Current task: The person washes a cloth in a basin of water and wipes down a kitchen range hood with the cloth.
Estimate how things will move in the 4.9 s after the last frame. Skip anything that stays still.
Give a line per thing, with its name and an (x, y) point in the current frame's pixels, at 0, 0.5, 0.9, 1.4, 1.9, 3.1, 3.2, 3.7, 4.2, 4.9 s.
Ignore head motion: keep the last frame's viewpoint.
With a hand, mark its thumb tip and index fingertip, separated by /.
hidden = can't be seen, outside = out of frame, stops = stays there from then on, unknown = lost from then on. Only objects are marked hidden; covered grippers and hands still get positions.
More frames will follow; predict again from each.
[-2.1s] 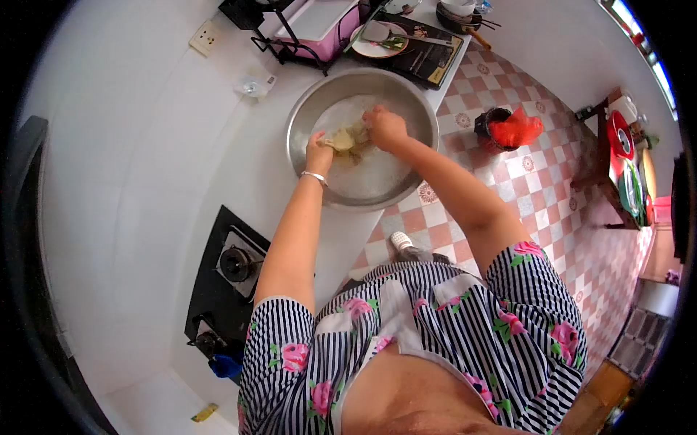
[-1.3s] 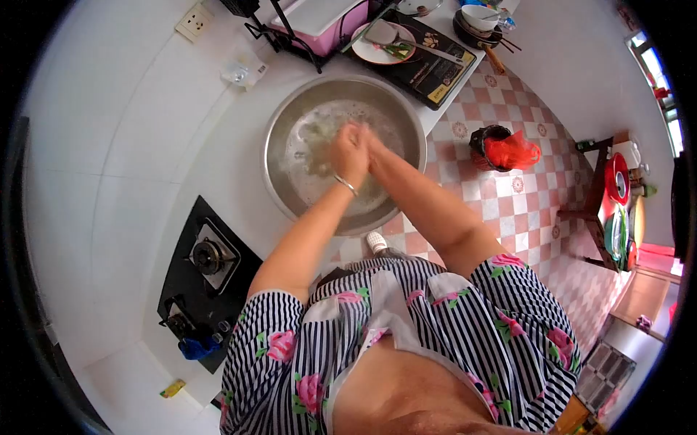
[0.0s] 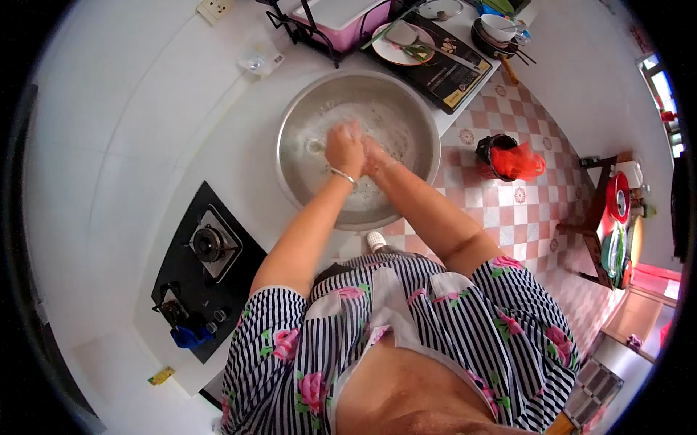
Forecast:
left hand: (355, 121)/(348, 127) (337, 127)/(355, 134) (348, 120)/(342, 134) (322, 122)/(335, 123) (385, 139)/(375, 139) (344, 116)/(342, 131) (371, 128)/(366, 141) (327, 113)/(333, 116) (351, 131)/(352, 131) (360, 136)/(348, 138)
right hand: (356, 127)/(345, 133) (364, 110)/(351, 118) (358, 122)/(343, 133) (360, 112)/(346, 121) (351, 113)/(332, 123) (354, 118)/(343, 127) (355, 118)/(347, 127) (352, 116)/(343, 119) (349, 118)/(342, 129) (345, 121)/(335, 132)

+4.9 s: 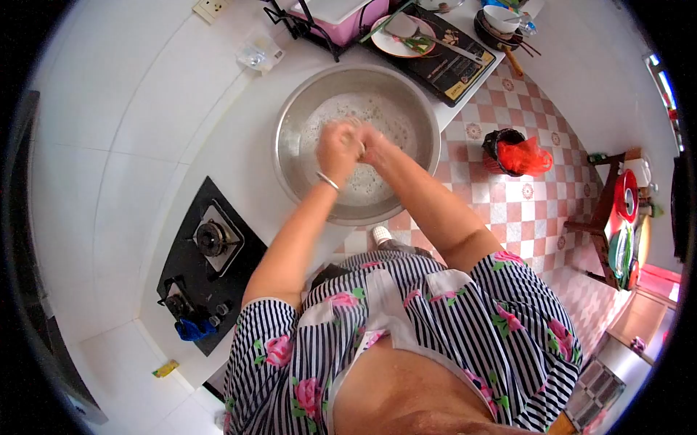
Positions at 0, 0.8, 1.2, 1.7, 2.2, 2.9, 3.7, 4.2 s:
pale yellow cloth: (355, 139) (347, 134) (338, 141) (332, 101) (326, 142) (339, 121) (343, 115) (242, 133)
left hand: (360, 131)/(348, 133) (360, 130)/(349, 129) (320, 116)/(336, 122) (334, 123)/(348, 128) (303, 109)/(308, 103) (325, 97)/(330, 98) (345, 118)/(334, 99) (240, 142)/(221, 123)
right hand: (347, 117)/(337, 128) (347, 107)/(327, 125) (338, 114)/(325, 127) (334, 91)/(340, 88) (329, 111)/(322, 116) (335, 102)/(329, 109) (351, 93)/(331, 103) (253, 119)/(246, 127)

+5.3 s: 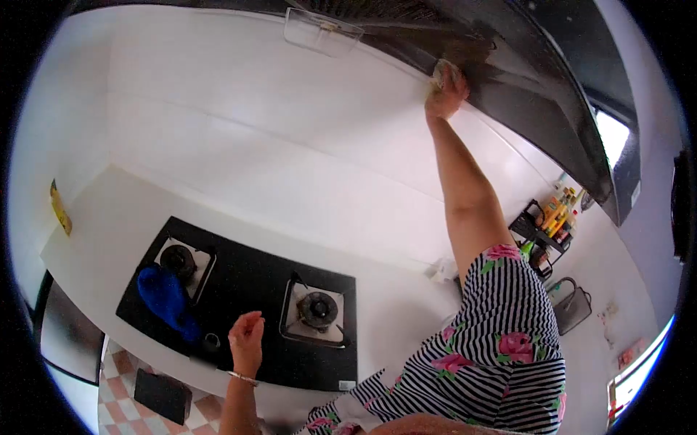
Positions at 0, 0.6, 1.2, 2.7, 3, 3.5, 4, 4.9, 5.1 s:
pale yellow cloth: (442, 75) (408, 82) (441, 96) (467, 72) (444, 56) (484, 78) (413, 63) (410, 65) (459, 86)
left hand: (260, 321)/(259, 315) (281, 326)/(280, 320) (297, 333)/(297, 328) (271, 355)/(272, 349) (255, 352)/(257, 346) (254, 349)/(255, 344) (243, 353)/(244, 347) (250, 357)/(251, 352) (253, 361)/(254, 356)
right hand: (444, 76)/(446, 65) (415, 93)/(400, 76) (449, 93)/(442, 74) (517, 85)/(505, 75) (489, 59)/(473, 54) (508, 73)/(497, 63) (450, 57)/(441, 53) (446, 54)/(437, 50) (478, 73)/(473, 67)

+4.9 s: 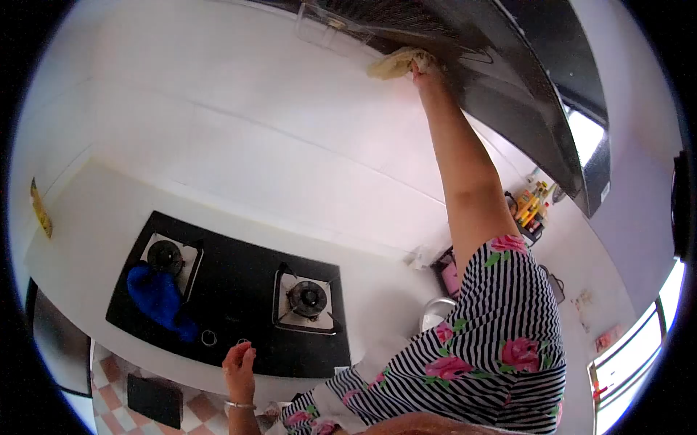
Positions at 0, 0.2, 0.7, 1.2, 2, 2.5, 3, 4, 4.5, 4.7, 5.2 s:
pale yellow cloth: (403, 63) (443, 85) (444, 88) (425, 78) (380, 29) (457, 55) (453, 52) (297, 4) (425, 52) (369, 33) (395, 47)
left hand: (250, 349)/(250, 344) (253, 352)/(253, 347) (246, 355)/(246, 350) (261, 351)/(261, 345) (276, 356)/(276, 352) (248, 370)/(247, 363) (248, 358)/(247, 352) (242, 353)/(242, 348) (243, 355)/(243, 351) (253, 356)/(254, 351) (263, 351)/(263, 347)
right hand: (438, 57)/(429, 52) (462, 75)/(458, 69) (477, 79)/(469, 74) (463, 73)/(455, 68) (466, 21)/(445, 15) (433, 67)/(420, 33) (436, 67)/(420, 39) outside (424, 64)/(429, 45) (403, 61)/(389, 36) (423, 66)/(406, 50)

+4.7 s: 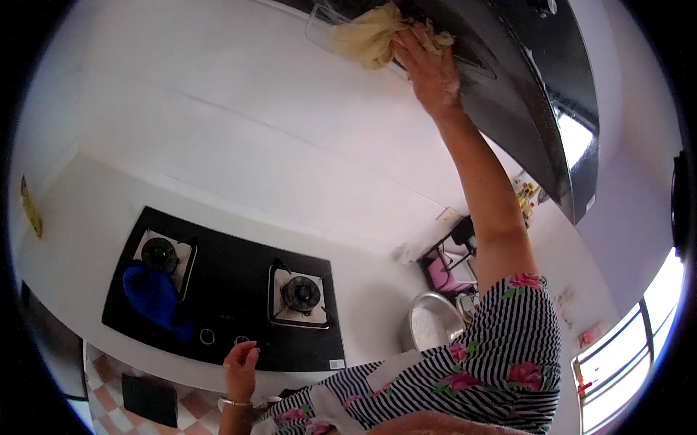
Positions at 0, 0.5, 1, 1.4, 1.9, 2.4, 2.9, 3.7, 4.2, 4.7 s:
pale yellow cloth: (379, 37) (402, 51) (478, 88) (401, 114) (271, 165) outside outside outside outside outside
left hand: (253, 351)/(254, 346) (263, 345)/(262, 342) (255, 353)/(254, 348) (262, 306)/(255, 279) (264, 172)/(251, 143) outside outside outside outside outside
right hand: (409, 67)/(399, 42) (427, 72)/(413, 56) (471, 77)/(484, 77) (394, 115)/(398, 97) (316, 202)/(314, 185) (395, 274)/(401, 256) (402, 296)/(409, 281) (404, 298)/(410, 284) (397, 306)/(408, 290) (407, 319)/(418, 306)

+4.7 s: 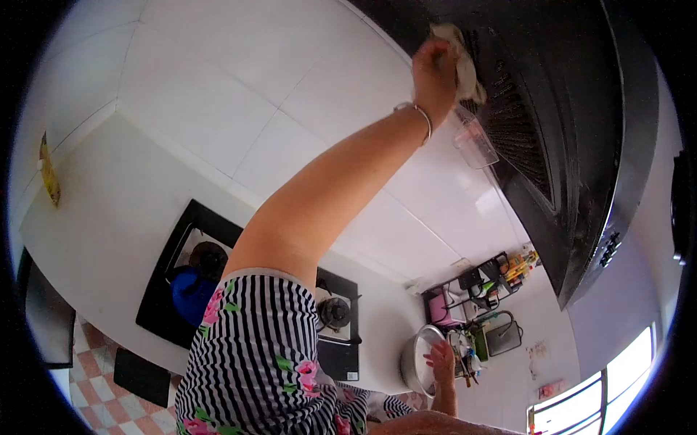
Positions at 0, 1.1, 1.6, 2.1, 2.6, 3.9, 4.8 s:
pale yellow cloth: (462, 65) (455, 82) (446, 56) (446, 52) (445, 52) (441, 60) (443, 70)
left hand: (453, 55)/(450, 57) (443, 65)/(445, 67) (437, 44)/(435, 44) (434, 38)/(436, 39) (427, 37)/(434, 39) (422, 43)/(424, 42) (448, 54)/(455, 49)
right hand: (435, 350)/(441, 341) (444, 362)/(453, 353) (442, 358)/(451, 348) (440, 354)/(448, 345) (440, 358)/(448, 349) stops

